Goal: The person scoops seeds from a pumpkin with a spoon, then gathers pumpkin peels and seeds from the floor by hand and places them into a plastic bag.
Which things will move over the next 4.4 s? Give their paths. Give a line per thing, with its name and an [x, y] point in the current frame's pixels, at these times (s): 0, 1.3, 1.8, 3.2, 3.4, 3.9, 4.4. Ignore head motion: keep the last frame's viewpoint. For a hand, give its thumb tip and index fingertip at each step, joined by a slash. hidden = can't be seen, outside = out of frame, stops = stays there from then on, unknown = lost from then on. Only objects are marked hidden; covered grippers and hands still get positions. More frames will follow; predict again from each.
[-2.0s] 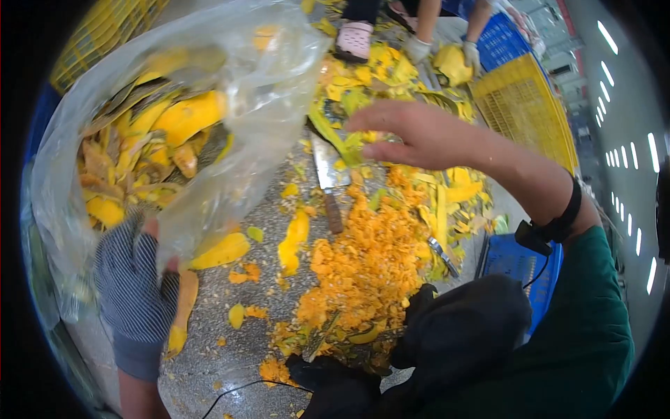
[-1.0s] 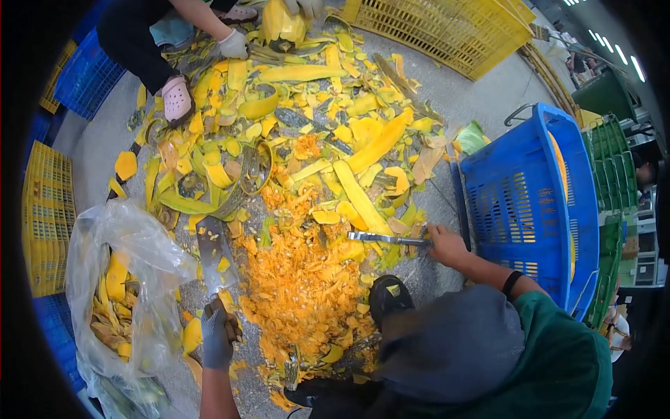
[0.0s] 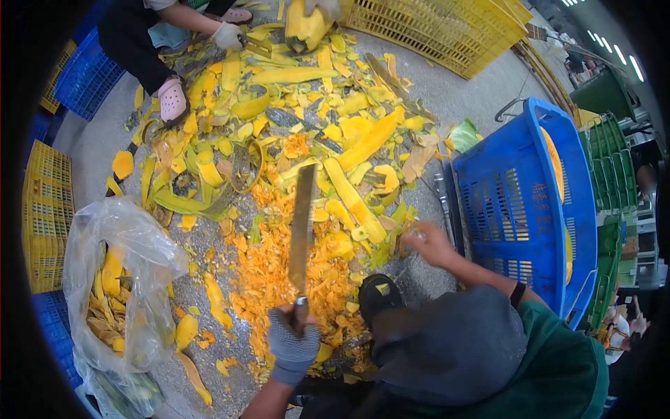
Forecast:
cleaver with wooden handle: [301, 239] [292, 236] [280, 268] [116, 320] [119, 327] [81, 262] [99, 280]
clump of orange pumpkin pulp and seeds: [288, 274] [289, 284] [282, 292] [123, 312] [131, 315] [89, 283] [105, 288]
left hand: [309, 317]/[292, 311] [278, 323]/[254, 331] [277, 303]/[263, 320] [95, 335]/[111, 334] [103, 329]/[115, 329] [70, 311]/[80, 306] [151, 341]/[141, 331]
right hand: [407, 237]/[410, 228] [330, 234]/[346, 237] [318, 273]/[340, 280] [127, 318]/[147, 327] [131, 325]/[146, 334] [81, 261]/[91, 277] [104, 275]/[115, 280]

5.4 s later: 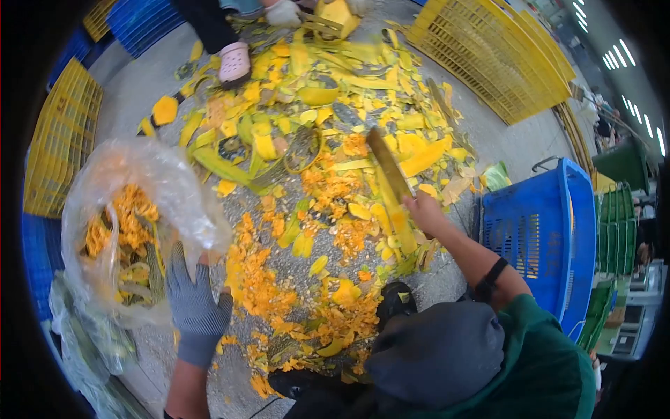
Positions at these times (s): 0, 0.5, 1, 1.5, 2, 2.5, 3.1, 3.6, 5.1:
cleaver with wooden handle: [390, 171] [455, 146] [472, 123] [428, 150] [467, 139] [433, 148] [391, 185] hidden [140, 194]
bunch of pumpkin peels: [403, 173] [403, 173] [403, 173] [402, 164] [387, 169] [387, 171] [366, 190] [343, 199] [135, 266]
left hand: [218, 286]/[198, 253] [236, 278]/[212, 278] [266, 255]/[241, 254] [342, 183]/[317, 169] [348, 190]/[315, 177] [349, 189]/[315, 179] [364, 188]/[328, 173] [355, 198]/[307, 189] [123, 275]/[100, 245]
right hand: [404, 197]/[410, 201] [452, 175]/[454, 184] [481, 140]/[484, 151] [441, 160]/[448, 180] [473, 155]/[472, 170] [447, 160]/[454, 179] [395, 195]/[402, 215] [375, 224]/[376, 234] [175, 204]/[194, 197]

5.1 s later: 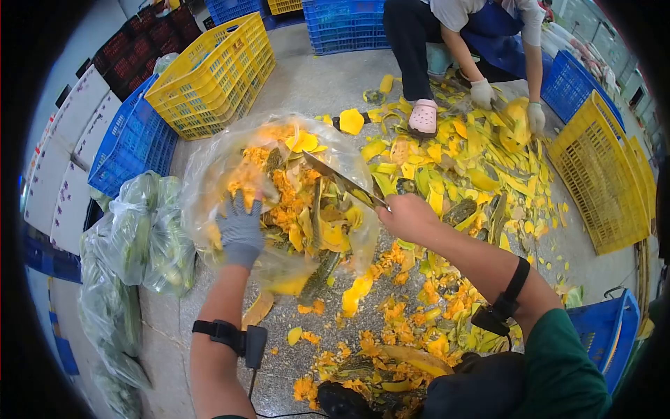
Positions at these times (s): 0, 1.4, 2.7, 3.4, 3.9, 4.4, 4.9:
cleaver with wooden handle: [345, 181] [460, 317] [459, 341] [543, 250] [534, 222] [532, 220] [506, 269]
clear plastic bag of scraps: [281, 199] [277, 192] [251, 200] [277, 204] stops
bunch of long pumpkin peel strips: hidden hidden hidden [492, 213] [492, 213] [492, 214] [465, 216]
left hand: [260, 230]/[256, 191] [305, 170]/[293, 154] [153, 220]/[137, 202] [288, 236]/[257, 192] [435, 251]/[428, 222] [464, 219]/[446, 205] [488, 253]/[465, 236]
right hand: [381, 211]/[394, 214] [479, 349]/[483, 348] [478, 365]/[479, 358] [533, 276]/[536, 280] [547, 238]/[548, 243] [539, 239]/[540, 251] [513, 284]/[515, 288]

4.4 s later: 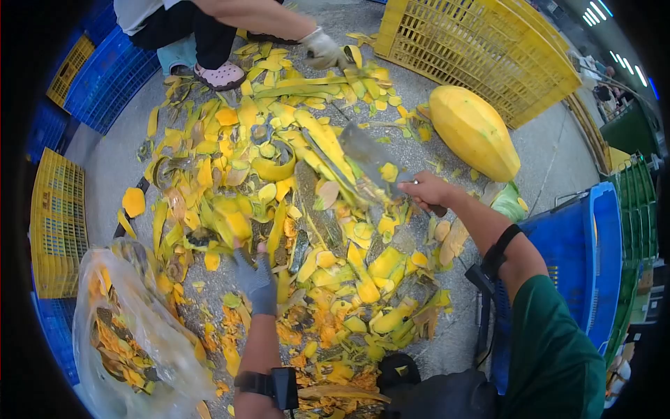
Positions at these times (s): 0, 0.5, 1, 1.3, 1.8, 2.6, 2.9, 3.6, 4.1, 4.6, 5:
cleaver with wooden handle: [375, 166] [360, 265] [431, 223] stops
bunch of long pumpkin peel strips: [322, 183] [277, 223] [271, 224] [262, 228] [260, 297] [140, 352] [126, 341] stops
large dark-handled metal peeler: [134, 197] [134, 197] [134, 197] [134, 197] [134, 197] [134, 197] [134, 197] [134, 197] [134, 197] [134, 197] [150, 191]
left hand: [261, 246]/[236, 238] [306, 279]/[271, 269] [215, 258]/[191, 245] [257, 247]/[227, 253] [268, 349]/[237, 324] [140, 399]/[146, 394] [168, 385]/[149, 387] [163, 274]/[145, 263] [149, 216]/[131, 213] [118, 202]/[104, 207] [136, 200]/[126, 202]
right hand: [400, 185]/[413, 196] [376, 287]/[390, 280] [374, 207]/[380, 171] [274, 227]/[280, 197] [279, 330]/[272, 322] [128, 330]/[139, 319] [361, 277]/[371, 243] [247, 194]/[250, 160] [247, 200]/[251, 171] stops

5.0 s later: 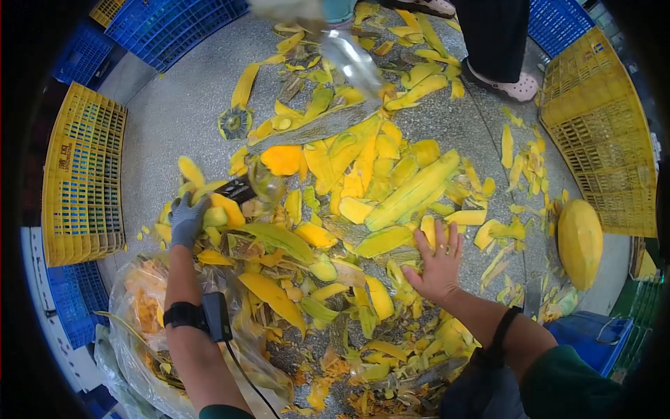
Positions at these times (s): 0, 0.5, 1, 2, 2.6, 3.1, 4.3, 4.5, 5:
bunch of curled pumpkin peels and scraps: [393, 346] [392, 315] [389, 318] [389, 318] [389, 318] [405, 353] [427, 386] [422, 407] [422, 410]
large dark-handled metal peeler: [239, 190] [299, 254] [387, 258] stops
left hand: [211, 196]/[192, 189] [357, 297]/[321, 275] [344, 285]/[307, 256] [343, 281]/[309, 256] [340, 284]/[307, 255] [338, 284]/[309, 256] [384, 361]/[359, 342] [389, 391]/[361, 371] [364, 392]/[331, 378]
right hand: [406, 267]/[419, 232] [412, 269]/[422, 234] [324, 165]/[322, 133] [266, 166]/[262, 134] [340, 237]/[350, 203] [372, 316]/[391, 273] [410, 355]/[415, 321] [408, 383]/[412, 351] [444, 365]/[454, 338]

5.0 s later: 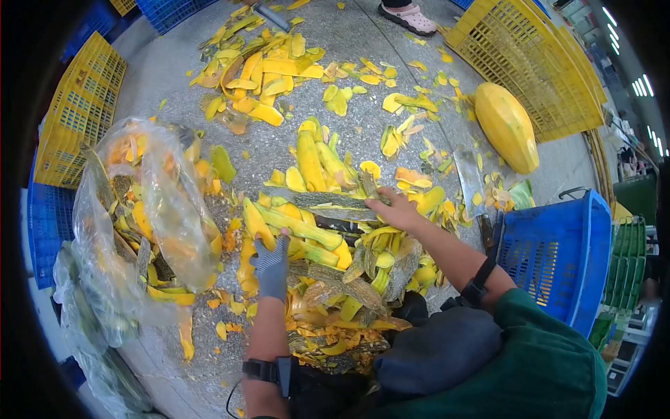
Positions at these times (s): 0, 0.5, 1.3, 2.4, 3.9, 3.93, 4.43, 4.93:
bunch of curled pumpkin peels and scraps: [361, 267] [361, 267] [361, 267] [361, 267] [363, 277] [363, 277] [383, 286] [416, 268]
large dark-handled metal peeler: [337, 224] [337, 224] [354, 224] [360, 172] [173, 71] stops
left hand: [286, 229]/[259, 235] [303, 249]/[262, 242] [299, 285]/[288, 266] [249, 297]/[226, 287] [287, 281]/[259, 286] [291, 282]/[262, 287] [363, 297]/[356, 276] [432, 302]/[386, 266]
right hand: [370, 200]/[382, 191] [369, 245]/[365, 208] [368, 231]/[374, 224] [443, 188]/[441, 202] [369, 220]/[388, 196] [368, 223]/[387, 199] [370, 256]/[363, 260] [400, 237]/[380, 246]

